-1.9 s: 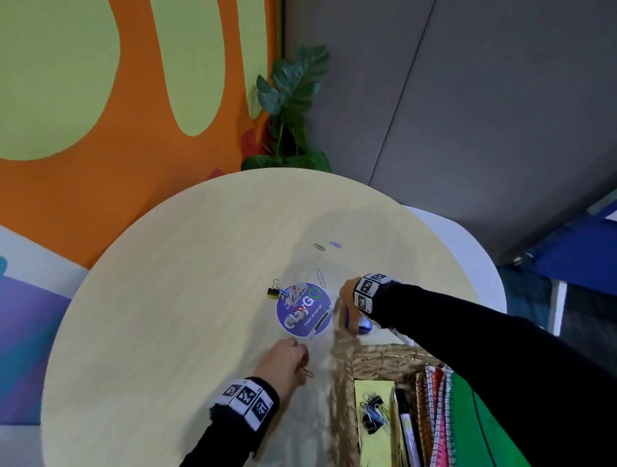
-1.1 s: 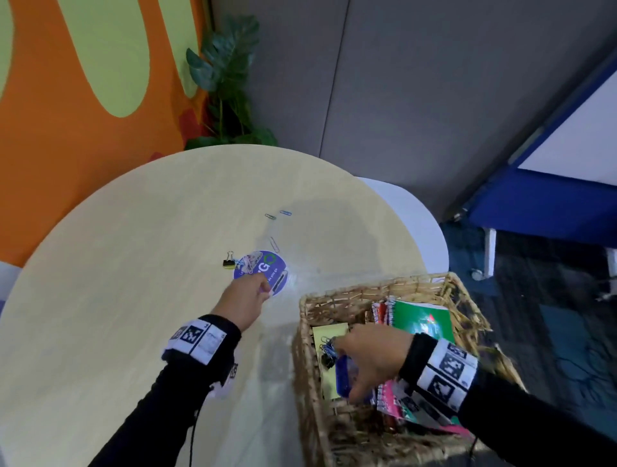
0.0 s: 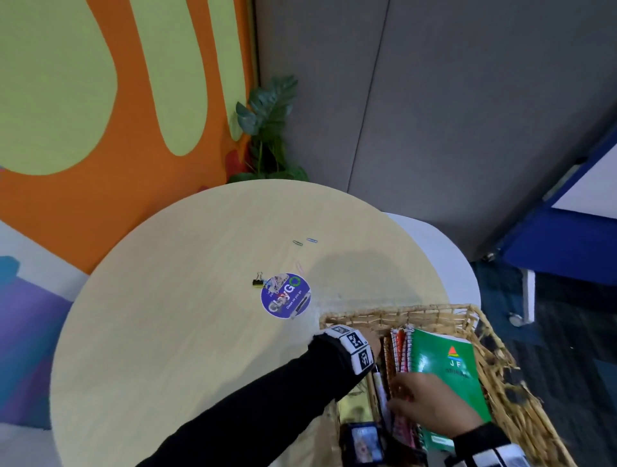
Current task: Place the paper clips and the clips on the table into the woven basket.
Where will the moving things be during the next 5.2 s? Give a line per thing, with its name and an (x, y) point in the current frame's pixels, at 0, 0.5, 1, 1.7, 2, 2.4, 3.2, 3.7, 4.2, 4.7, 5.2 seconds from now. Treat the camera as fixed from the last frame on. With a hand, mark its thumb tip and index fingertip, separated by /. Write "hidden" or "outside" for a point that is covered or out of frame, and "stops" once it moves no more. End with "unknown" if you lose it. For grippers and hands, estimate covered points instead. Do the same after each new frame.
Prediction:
black binder clip: (258, 281) (259, 282) (259, 282) hidden hidden hidden hidden (358, 401) stops
light blue paper clip: (267, 283) hidden hidden (297, 259) hidden hidden hidden hidden hidden hidden hidden
left hand: (367, 362)/(361, 363) (261, 283)/(265, 281) (252, 265)/(255, 264) (261, 273)/(252, 271) (259, 276)/(251, 277) (259, 278)/(250, 276) (367, 354)/(366, 360) (372, 336)/(364, 343) (251, 287)/(252, 284) (257, 286)/(257, 281) (256, 278)/(256, 280)
right hand: (384, 402)/(390, 399) (325, 262)/(325, 263) (271, 282)/(274, 278) (303, 259)/(302, 263) (363, 312)/(361, 317) (366, 366)/(366, 367) (402, 368)/(407, 369) (401, 366)/(406, 371) (297, 263)/(295, 266) (282, 280)/(282, 273) (331, 274)/(333, 272)

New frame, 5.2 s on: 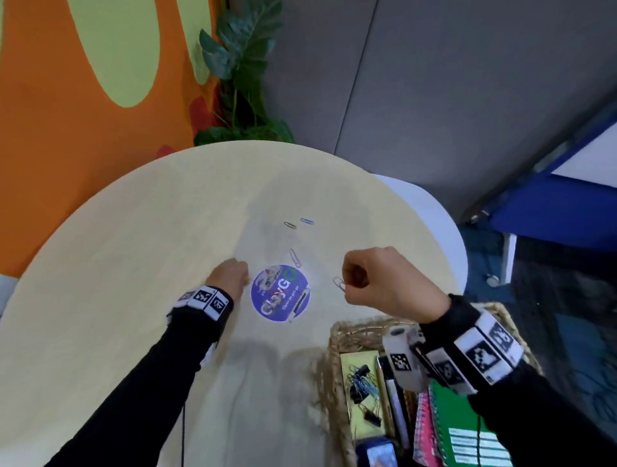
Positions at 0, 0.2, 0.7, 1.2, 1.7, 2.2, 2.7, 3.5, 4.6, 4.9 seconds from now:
pink paper clip: (295, 257) (295, 257) (295, 257) (295, 257) (295, 257) (320, 278) (362, 313) hidden hidden hidden
left hand: (244, 275)/(244, 275) (274, 254)/(271, 258) (377, 368)/(378, 382) (383, 371)/(371, 379) (272, 292)/(274, 286) (276, 290)/(274, 288) (277, 294)/(275, 268) (381, 359)/(383, 373) (276, 236)/(281, 232) (277, 225)/(278, 221)
right hand: (350, 291)/(354, 289) (377, 363)/(372, 367) (404, 373)/(416, 379) (437, 393)/(446, 406) (331, 230)/(327, 237) (293, 250)/(300, 251) (365, 317)/(371, 322) (419, 371)/(425, 376) (318, 214)/(315, 211) (307, 219)/(310, 219)

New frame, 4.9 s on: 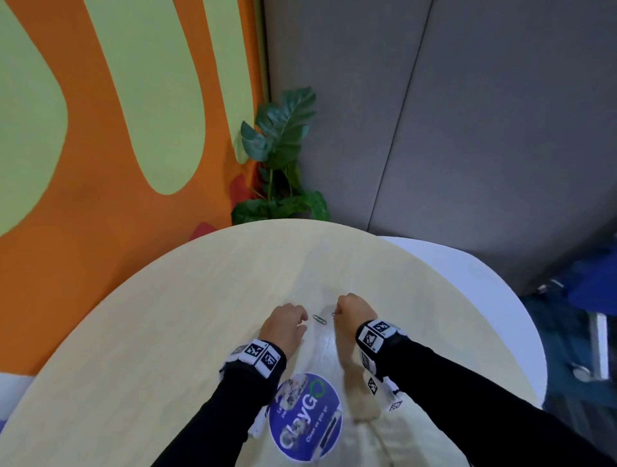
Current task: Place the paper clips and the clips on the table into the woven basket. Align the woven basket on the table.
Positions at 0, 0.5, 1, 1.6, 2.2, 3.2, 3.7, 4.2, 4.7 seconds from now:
blue paper clip: (335, 314) (368, 338) hidden hidden hidden hidden hidden hidden hidden
dark green paper clip: (319, 319) (329, 327) (342, 338) hidden hidden hidden hidden hidden hidden
left hand: (303, 322)/(305, 315) (314, 321)/(319, 323) (339, 336)/(337, 336) outside outside outside outside outside (2, 458)/outside
right hand: (339, 312)/(342, 310) (373, 337)/(377, 341) outside outside outside outside outside (250, 314)/(245, 307) (219, 298)/(224, 287)

